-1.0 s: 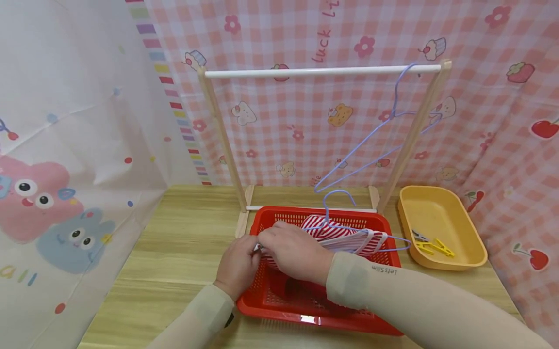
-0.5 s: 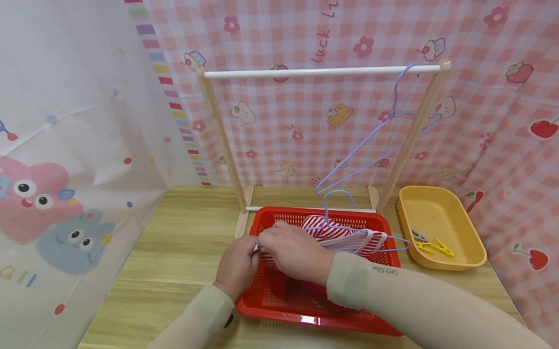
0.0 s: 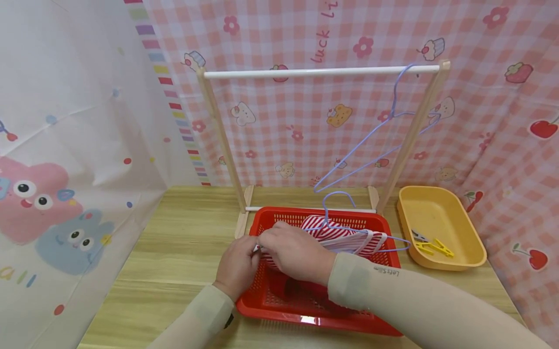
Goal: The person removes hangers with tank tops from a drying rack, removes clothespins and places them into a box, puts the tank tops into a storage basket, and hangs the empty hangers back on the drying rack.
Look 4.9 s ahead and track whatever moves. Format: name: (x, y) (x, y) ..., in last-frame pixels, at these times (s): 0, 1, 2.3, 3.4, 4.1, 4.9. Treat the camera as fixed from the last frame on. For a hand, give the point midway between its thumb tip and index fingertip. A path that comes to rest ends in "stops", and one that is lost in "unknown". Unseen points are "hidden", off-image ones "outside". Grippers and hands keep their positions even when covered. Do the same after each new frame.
gray clothespin: hidden (260, 247) (285, 237) (343, 223) (406, 201) (431, 209)
red and white striped tank top: (336, 238) (336, 238) (332, 237) (313, 248) (319, 246) (320, 246)
right hand: (263, 246) (266, 244) (282, 235) (334, 223) (394, 203) (421, 207)

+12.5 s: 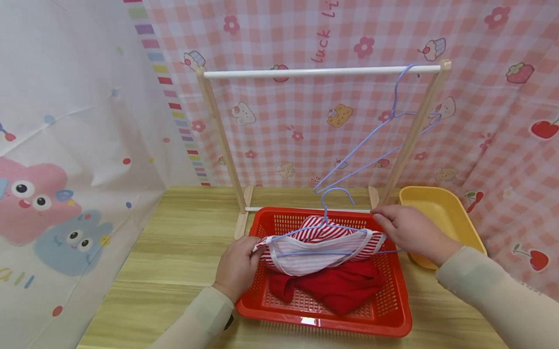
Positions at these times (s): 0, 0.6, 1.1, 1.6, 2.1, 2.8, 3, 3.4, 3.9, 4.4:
left hand: (264, 245) (264, 245) (264, 245) (264, 245) (264, 244) (263, 243) (263, 244) (256, 247) stops
right hand: (366, 215) (357, 225) (354, 232) (356, 233) (357, 233) (357, 229) (357, 229) (357, 229) (355, 227) (353, 227)

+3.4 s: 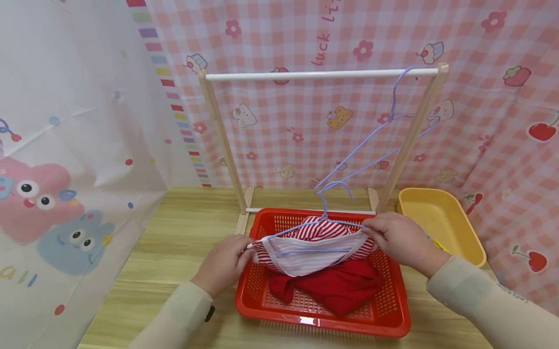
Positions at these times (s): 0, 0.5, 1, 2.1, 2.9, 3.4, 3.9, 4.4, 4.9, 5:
purple wire hanger: (325, 229) (323, 230) (321, 231) (314, 233) (308, 233) (308, 232) (305, 232) (300, 232) stops
left hand: (256, 247) (250, 251) (253, 248) (247, 247) (245, 245) (250, 244) (247, 243) (241, 241) stops

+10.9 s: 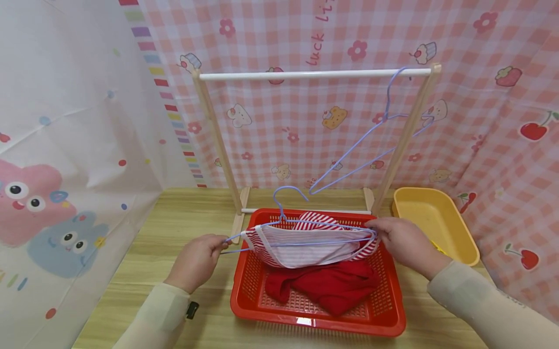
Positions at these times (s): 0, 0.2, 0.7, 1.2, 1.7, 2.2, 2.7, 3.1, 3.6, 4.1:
purple wire hanger: (284, 230) (286, 230) (290, 230) (296, 230) (307, 231) (315, 231) (323, 231) (328, 231) (331, 231) (333, 230)
left hand: (231, 241) (232, 241) (236, 240) (241, 241) (246, 242) (252, 242) (258, 247) (263, 248) (268, 247) (268, 241)
right hand: (364, 226) (366, 225) (368, 219) (360, 221) (347, 225) (339, 225) (333, 224) stops

